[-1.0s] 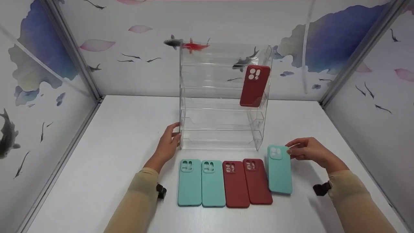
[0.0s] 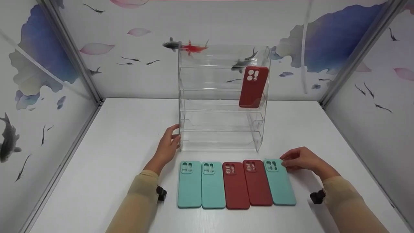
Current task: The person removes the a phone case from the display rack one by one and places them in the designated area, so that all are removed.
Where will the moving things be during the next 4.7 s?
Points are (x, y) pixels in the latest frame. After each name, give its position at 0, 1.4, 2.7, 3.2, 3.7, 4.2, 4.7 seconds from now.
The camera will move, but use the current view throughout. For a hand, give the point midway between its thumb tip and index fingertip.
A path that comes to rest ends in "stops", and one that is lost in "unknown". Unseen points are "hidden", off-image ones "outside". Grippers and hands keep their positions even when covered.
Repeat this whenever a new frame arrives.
red phone case: (254, 87) (254, 87) (253, 86) (261, 77) (271, 106) (288, 132) (299, 159)
right hand: (283, 161) (274, 76) (272, 74) (284, 67) (292, 90) (303, 115) (311, 139)

